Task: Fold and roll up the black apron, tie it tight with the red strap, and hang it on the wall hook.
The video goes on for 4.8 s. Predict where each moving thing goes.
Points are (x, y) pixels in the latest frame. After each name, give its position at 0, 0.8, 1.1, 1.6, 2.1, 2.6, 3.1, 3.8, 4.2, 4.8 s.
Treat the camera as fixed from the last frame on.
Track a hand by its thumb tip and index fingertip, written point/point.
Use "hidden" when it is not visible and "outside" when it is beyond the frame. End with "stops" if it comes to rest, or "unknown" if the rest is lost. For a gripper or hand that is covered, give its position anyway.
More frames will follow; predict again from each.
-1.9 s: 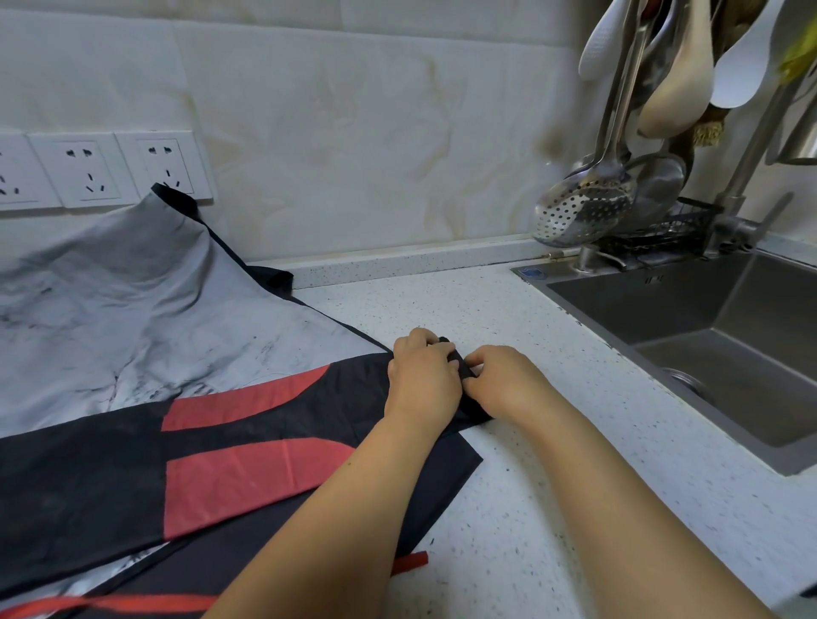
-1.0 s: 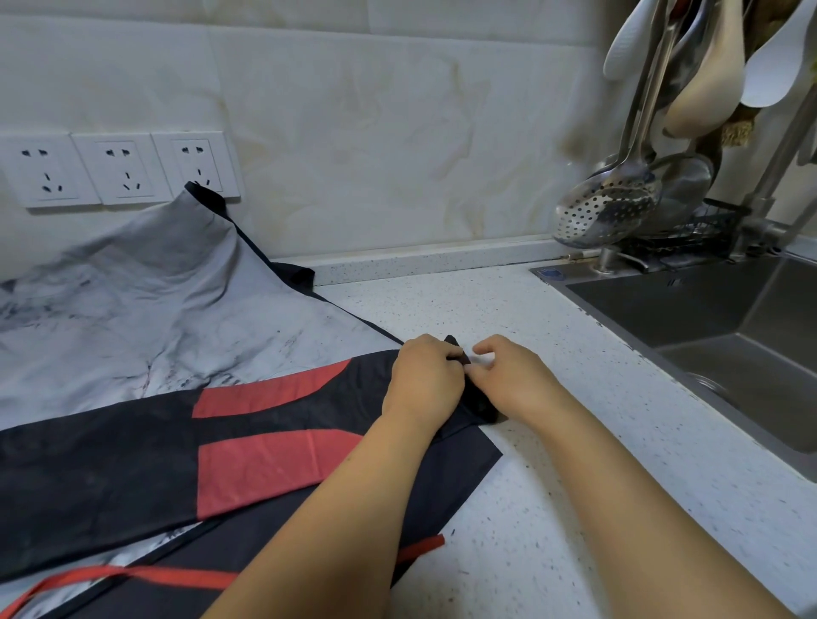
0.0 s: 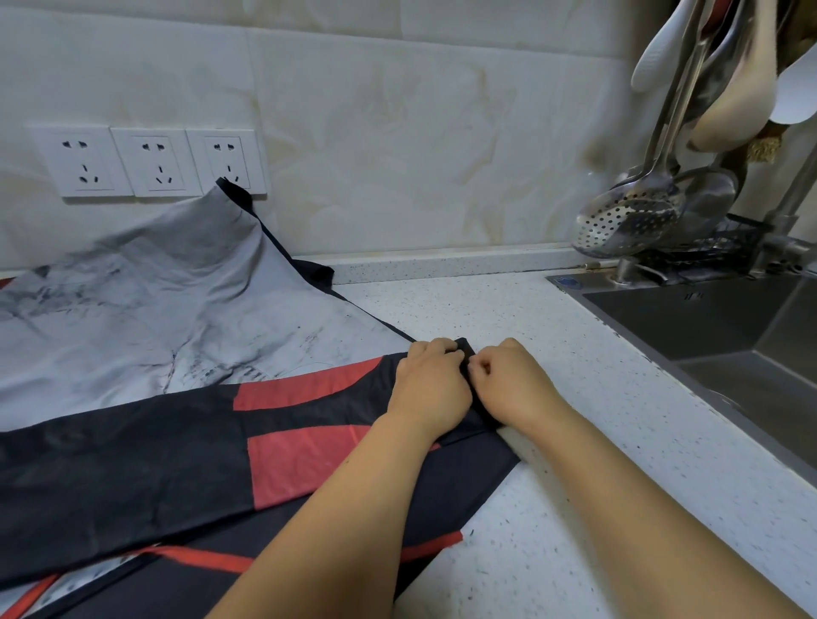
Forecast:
black apron with red straps: (223, 447) (167, 464) (171, 461) (163, 467) (145, 471) (136, 473) (128, 476) (121, 474) (104, 470) (54, 481)
left hand: (457, 370)/(466, 354) (426, 417)/(426, 379) (428, 417)/(427, 379) (430, 415)/(419, 372) (417, 417)/(412, 385) (393, 410)/(381, 368) (371, 414)/(379, 362) (366, 406)/(379, 351) (345, 431)/(352, 370) (227, 472)/(274, 414)
right hand: (477, 360)/(475, 381) (453, 358)/(451, 372) (444, 371)/(453, 365) (430, 360)/(424, 369) (411, 364)/(410, 364) (392, 388)/(411, 385) (366, 374)/(371, 378) (361, 384)/(373, 364) (356, 388)/(366, 368) (337, 371)/(337, 388)

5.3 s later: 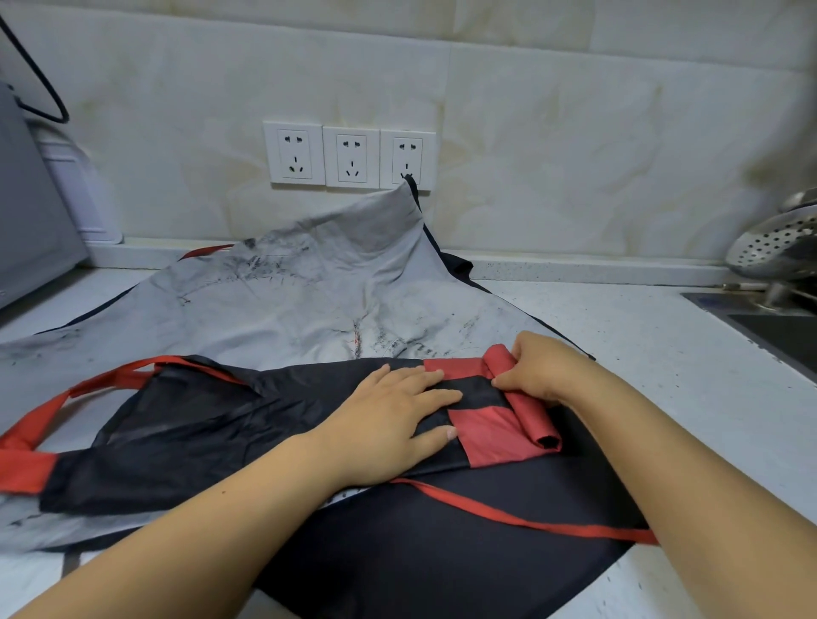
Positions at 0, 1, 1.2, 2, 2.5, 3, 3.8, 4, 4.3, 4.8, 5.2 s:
black apron with red straps: (300, 419) (295, 405) (292, 400) (300, 399) (294, 399) (295, 399) (381, 356) (398, 347) (409, 349) (410, 369) (406, 371)
left hand: (454, 427)/(463, 386) (441, 398)/(444, 374) (431, 401)/(417, 388) (423, 384)/(437, 378) (450, 399)/(436, 380) (469, 423)/(438, 396) (442, 444)/(458, 388) (434, 434)/(458, 399) (423, 426)/(445, 394) (411, 409)/(402, 414) (424, 411)/(408, 402)
right hand: (495, 380)/(514, 366) (483, 389)/(489, 343) (484, 391)/(483, 343) (475, 377)/(469, 371) (459, 394)/(466, 374) (449, 392)/(452, 377) (462, 373)/(498, 374) (471, 367)/(501, 369) (460, 389)/(487, 399) (453, 405)/(471, 405) (450, 415)/(450, 406)

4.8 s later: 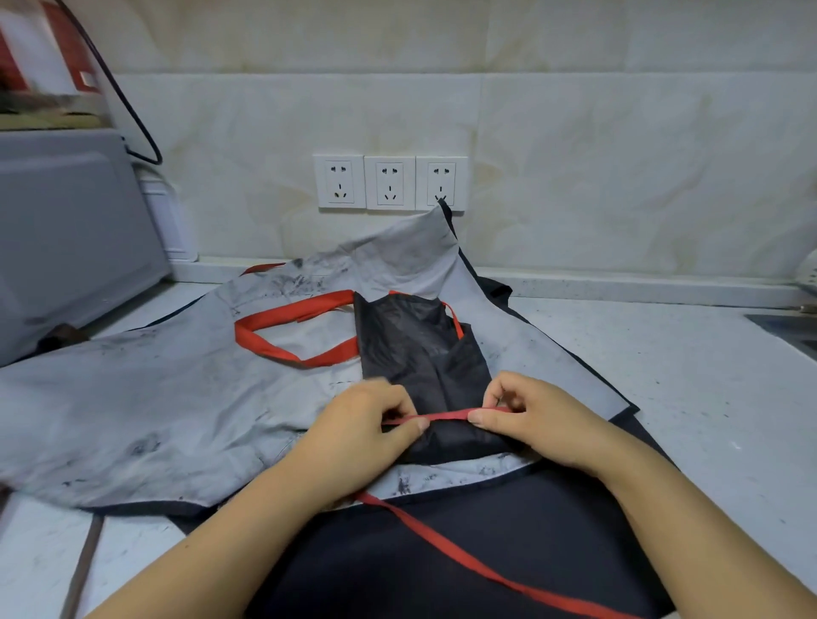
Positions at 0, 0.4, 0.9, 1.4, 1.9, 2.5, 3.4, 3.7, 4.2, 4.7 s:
black apron with red straps: (428, 380) (423, 382) (433, 377) (436, 388) (426, 392) (430, 405) (422, 413) (440, 396) stops
left hand: (426, 419)/(418, 423) (437, 421)/(425, 412) (421, 398)/(410, 406) (436, 411)/(430, 402) (428, 409)/(422, 386) (429, 413)/(421, 398) (399, 390)/(388, 410) (406, 388)/(404, 407) stops
right hand: (468, 418)/(486, 419) (464, 427)/(465, 419) (463, 415)/(475, 412) (458, 375)/(456, 377) (426, 386)/(408, 396) (411, 381)/(409, 388) (392, 328)/(377, 313) (465, 369)/(489, 387) (474, 365)/(471, 363) (494, 358)/(501, 372)

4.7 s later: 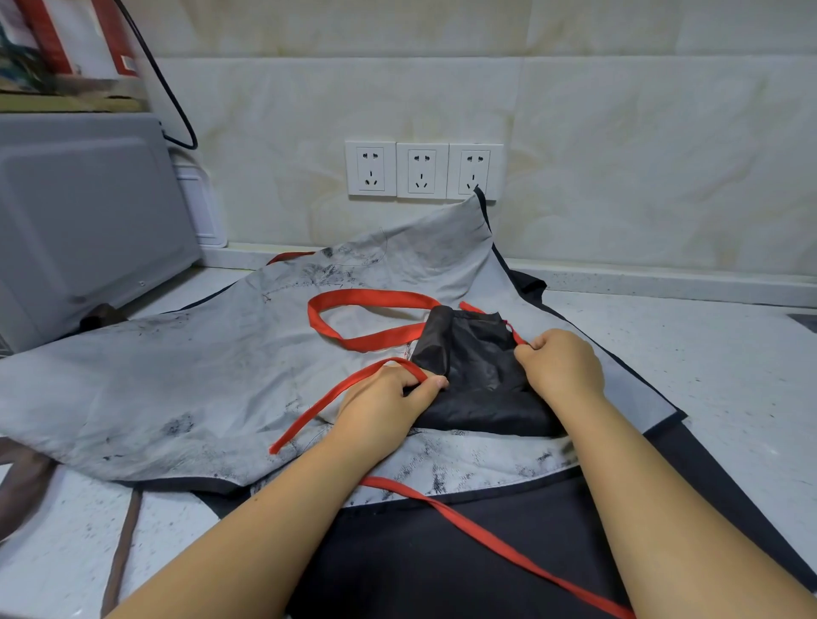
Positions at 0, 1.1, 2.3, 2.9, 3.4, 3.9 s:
left hand: (440, 375)/(439, 393) (438, 372)/(427, 403) (407, 361)/(419, 375) (427, 377)/(439, 348) (457, 388)/(451, 385) (472, 395)/(472, 370)
right hand: (527, 350)/(533, 364) (642, 368)/(643, 360) (500, 410)/(492, 393) (497, 381)/(490, 374) (497, 399)/(495, 378) (490, 386)/(502, 377)

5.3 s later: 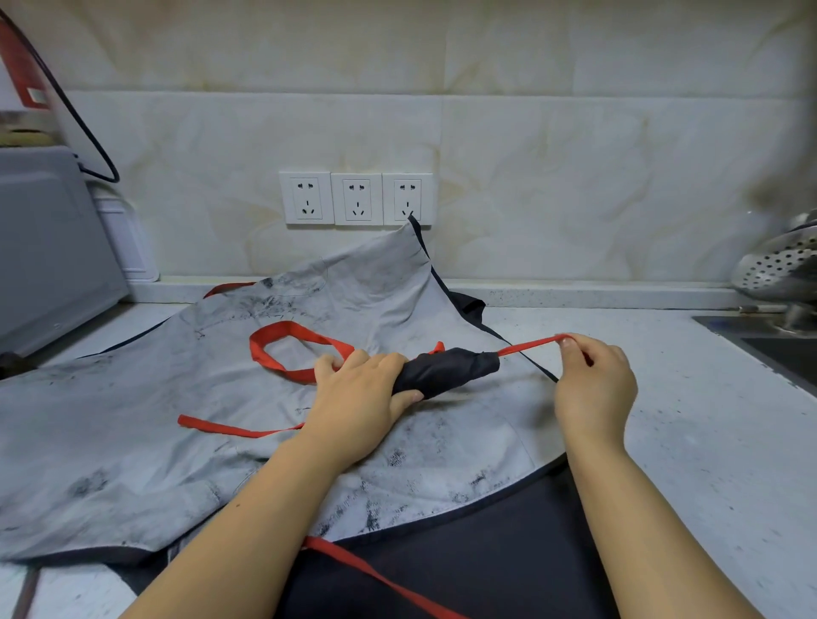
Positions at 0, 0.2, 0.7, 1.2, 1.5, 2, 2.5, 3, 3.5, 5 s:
black apron with red straps: (428, 375) (379, 340) (341, 339) (336, 336) (416, 350) (432, 358) (440, 365) (430, 381) (422, 392) (412, 422)
left hand: (420, 381)/(398, 372) (385, 345)/(368, 349) (337, 311)/(344, 322) (343, 314)/(337, 311) (426, 348)/(429, 329) (439, 370)/(452, 356) (434, 354)/(462, 362) (437, 353)/(468, 387) (428, 353)/(446, 386) (421, 391)/(409, 367)
right hand: (571, 343)/(557, 336) (532, 346)/(539, 331) (406, 391)/(395, 396) (446, 370)/(437, 382) (446, 348)/(432, 357) (438, 362)/(419, 357) (441, 366)/(408, 366) (461, 373)/(478, 294) (436, 379)/(426, 394) (415, 403)/(435, 415)

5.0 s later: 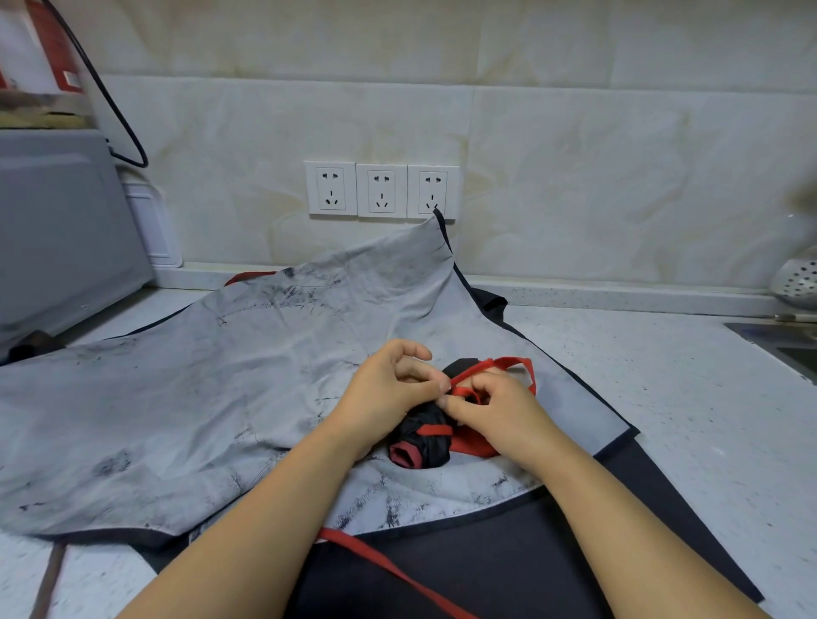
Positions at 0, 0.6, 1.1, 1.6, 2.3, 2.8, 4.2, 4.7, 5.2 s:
left hand: (444, 387)/(432, 363) (443, 395)/(455, 377) (456, 380)/(454, 387) (446, 380)/(450, 381) (456, 413)/(451, 384) (434, 370)/(441, 379) (455, 359)/(450, 391) (444, 394)/(451, 384) (441, 388)/(443, 380)
right hand: (437, 399)/(457, 413) (467, 385)/(433, 381) (455, 371)/(439, 341) (454, 372)/(457, 361) (456, 376)/(458, 382) (467, 428)/(445, 426) (459, 361)/(451, 359) (445, 385)/(444, 392) (454, 379)/(449, 390)

